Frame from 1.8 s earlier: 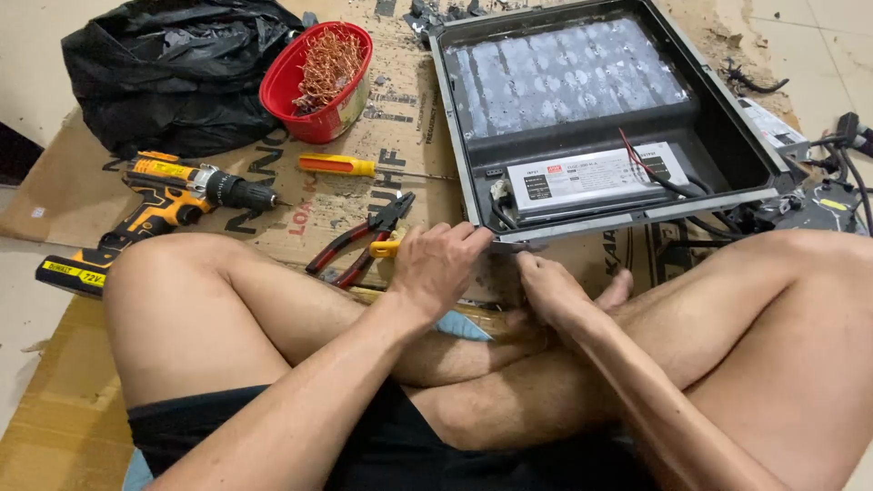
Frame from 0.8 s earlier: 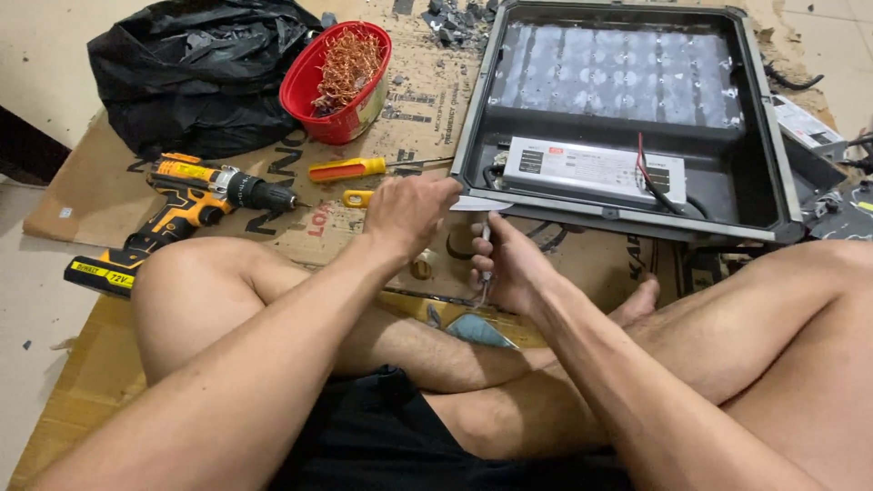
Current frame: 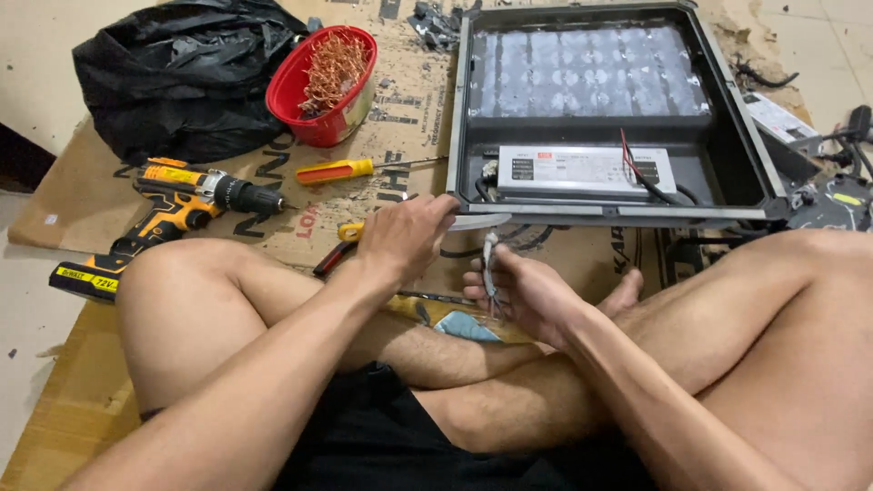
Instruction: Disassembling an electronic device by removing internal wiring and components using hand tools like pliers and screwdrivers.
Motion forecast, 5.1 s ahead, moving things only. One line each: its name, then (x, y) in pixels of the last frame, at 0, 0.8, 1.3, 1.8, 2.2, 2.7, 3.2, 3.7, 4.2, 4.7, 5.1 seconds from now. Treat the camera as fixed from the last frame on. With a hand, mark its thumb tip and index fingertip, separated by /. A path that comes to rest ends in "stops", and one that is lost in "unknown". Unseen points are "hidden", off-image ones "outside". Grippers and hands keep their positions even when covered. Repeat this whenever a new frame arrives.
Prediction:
yellow-handled knife: (416, 226) (381, 237) stops
short grey cable: (488, 270) (475, 249) (488, 233) (483, 258) (486, 235) (489, 257) (490, 238) (485, 235) (490, 238) (485, 251) (482, 261)
left hand: (445, 214)/(447, 220) (468, 213)/(461, 222) (498, 241)/(484, 241) (478, 219)/(494, 245) (507, 245)/(486, 242) (492, 216)/(499, 237) (509, 249)/(491, 236) (493, 246)/(489, 246) (489, 237)/(485, 259) (497, 241)/(488, 247) (492, 218)/(498, 233)
right hand: (500, 245)/(473, 265) (497, 281)/(490, 261) (501, 207)/(483, 217) (488, 212)/(485, 229) (493, 206)/(491, 225) (497, 213)/(489, 225) (495, 212)/(494, 228) (488, 219)/(485, 242) (491, 218)/(497, 256) (489, 213)/(488, 232) (498, 209)/(494, 225)

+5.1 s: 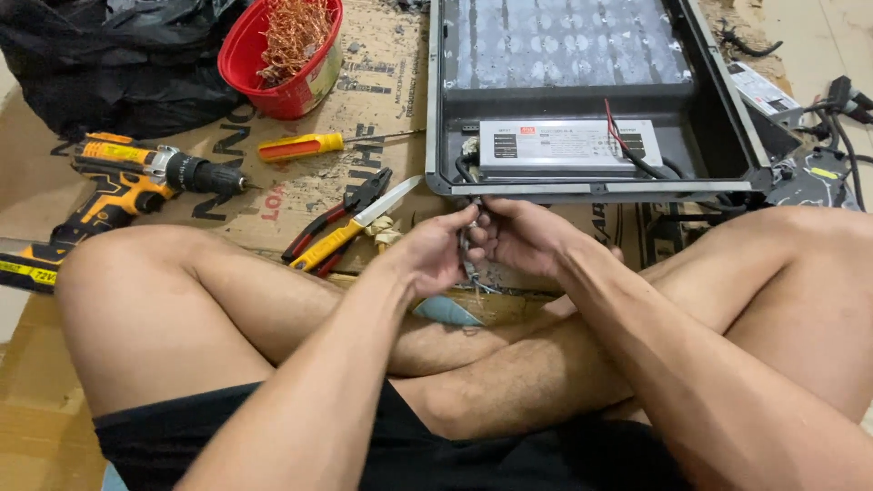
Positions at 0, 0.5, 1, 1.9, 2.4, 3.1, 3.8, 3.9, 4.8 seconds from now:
short grey cable: (465, 250) (470, 224) (469, 241) (475, 255) (468, 240) (467, 254) (478, 231) (476, 253) (477, 252)
left hand: (476, 204)/(483, 220) (482, 228)/(470, 227) (461, 214)/(486, 230) (488, 227)/(482, 247) (463, 197)/(480, 228) (463, 221)/(474, 235) (487, 235)/(471, 252) (481, 221)/(476, 236) (488, 231)/(478, 251)
right hand: (483, 195)/(478, 212) (483, 200)/(483, 216) (481, 195)/(478, 220) (486, 202)/(479, 213) (485, 197)/(486, 210) (480, 206)/(477, 220) (485, 207)/(481, 215) (488, 204)/(481, 216) (471, 211)/(472, 223)

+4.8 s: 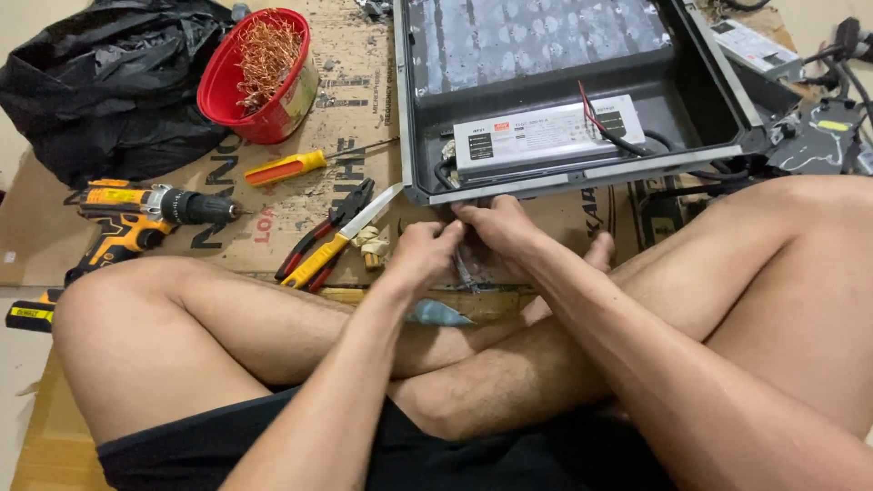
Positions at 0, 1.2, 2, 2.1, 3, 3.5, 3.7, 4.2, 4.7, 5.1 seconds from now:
short grey cable: (461, 252) (468, 253) (467, 252) (469, 250) (474, 241) (472, 240) (473, 242) (481, 241) (440, 224) (424, 221)
left hand: (468, 231)/(463, 251) (465, 278)/(458, 256) (461, 241)/(472, 253) (468, 247)/(472, 254) (467, 253)/(479, 266) (469, 255)/(480, 263) (470, 259)/(482, 271) (475, 259)/(488, 267) (427, 229)/(436, 236) (368, 239)/(343, 213)
right hand: (452, 212)/(455, 224) (460, 219)/(477, 238) (475, 215)/(466, 235) (478, 214)/(476, 239) (483, 217)/(458, 237) (485, 218)/(452, 224) (484, 212)/(462, 231) (500, 209)/(478, 224) (449, 194)/(444, 229) (475, 169)/(498, 147)

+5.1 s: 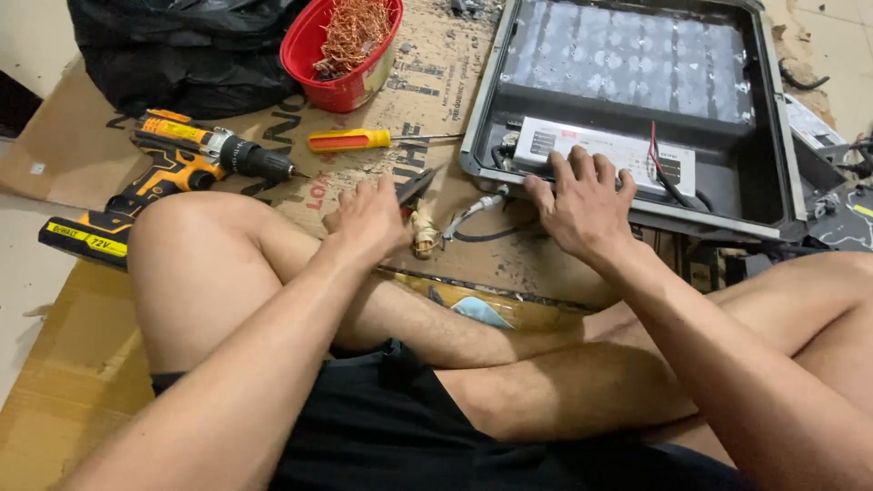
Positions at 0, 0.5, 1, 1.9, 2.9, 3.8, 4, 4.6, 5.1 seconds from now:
grey LED floodlight housing: (630, 106) (633, 112) (629, 81) (633, 97) (622, 90) (630, 85) stops
yellow-handled knife: (391, 216) (388, 218) (386, 220) (401, 231) (456, 206) (476, 182) (475, 183) (466, 192) (457, 201)
red and black pliers: (398, 200) (387, 191) (392, 201) (413, 211) stops
short grey cable: (467, 214) (467, 214) (467, 214) (539, 228) (544, 249) (540, 246) (542, 246) (541, 248) (546, 252)
left hand: (409, 225)/(386, 195) (381, 210)/(369, 202) (393, 232)/(378, 220) (415, 229)/(416, 227) (482, 202)/(469, 215) (506, 185)/(496, 198) (509, 183)/(497, 198) (492, 194)/(484, 206) (512, 208)/(507, 207)
right hand: (532, 174)/(553, 157) (535, 181)/(554, 163) (593, 169)/(619, 165) (528, 213)/(528, 227) (549, 214)/(536, 228) (542, 215)/(530, 233) (542, 216)/(530, 233) (540, 215)/(529, 235) (553, 202)/(549, 216)

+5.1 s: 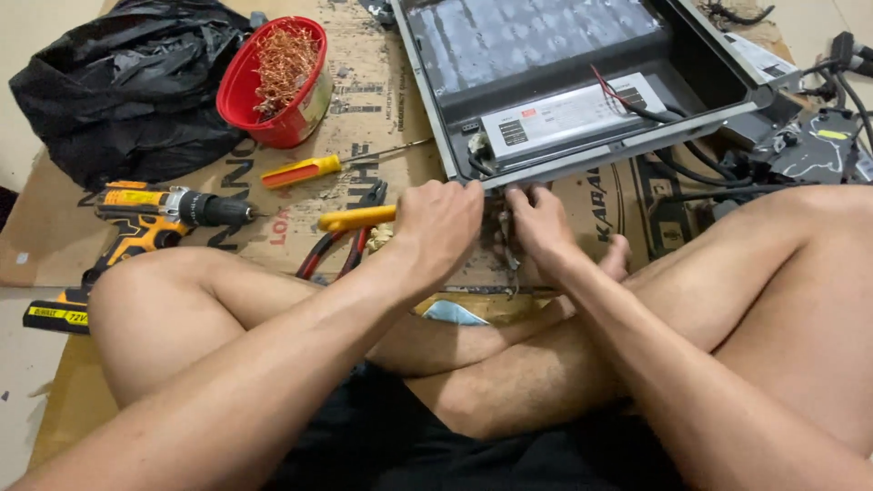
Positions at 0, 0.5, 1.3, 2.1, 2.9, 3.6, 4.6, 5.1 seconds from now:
yellow-handled knife: (402, 211) (410, 197) (418, 173) (268, 239) (308, 207) stops
red and black pliers: (348, 235) (348, 235) (348, 235) (348, 235) (418, 248) (451, 232) (460, 237) (461, 231)
short grey cable: (507, 243) (507, 239) (508, 237) (502, 234) (507, 216) (503, 225) (498, 228) (497, 232)
left hand: (463, 206)/(460, 206) (455, 195)/(456, 204) (462, 189)/(460, 197) (323, 211)/(323, 197) (382, 276)/(392, 283) (461, 248)/(459, 248) (464, 260)/(462, 265) (456, 229)/(445, 224)
right hand: (503, 193)/(506, 207) (508, 196)/(503, 206) (512, 197)/(506, 208) (493, 206)/(498, 230) (494, 222)/(502, 242) (488, 230)/(495, 242) (484, 237)/(491, 257) (489, 241)/(498, 258)

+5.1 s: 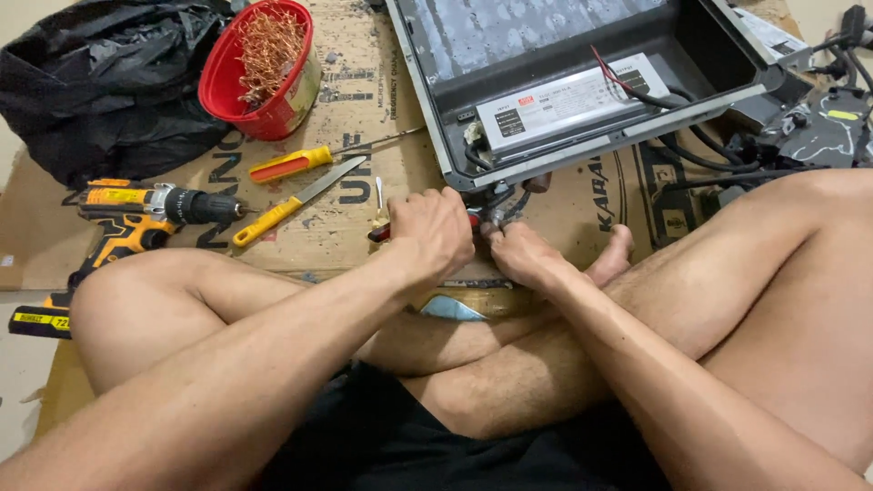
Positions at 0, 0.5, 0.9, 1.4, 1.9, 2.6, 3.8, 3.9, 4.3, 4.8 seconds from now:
red and black pliers: (457, 221) (456, 215) (455, 222) (447, 215) (452, 226) (454, 235) (493, 226) (485, 239) (489, 250) (487, 228)
short grey cable: (495, 221) (502, 216) (500, 216) (497, 217) (499, 227) hidden (562, 229) stops
left hand: (453, 218)/(441, 213) (457, 245)/(449, 239) (456, 243)/(450, 249) (444, 210)/(438, 207) (443, 243)/(432, 236) (454, 257)/(433, 258) (496, 243)/(483, 237) (513, 240)/(491, 246) (513, 235)/(503, 261) (478, 250)/(471, 255)
right hand: (486, 230)/(496, 248) (490, 228)/(497, 245) (491, 227)/(494, 245) (488, 229)/(497, 242) (502, 212)/(511, 216) (523, 205)/(536, 222) (559, 154)/(573, 139) stops

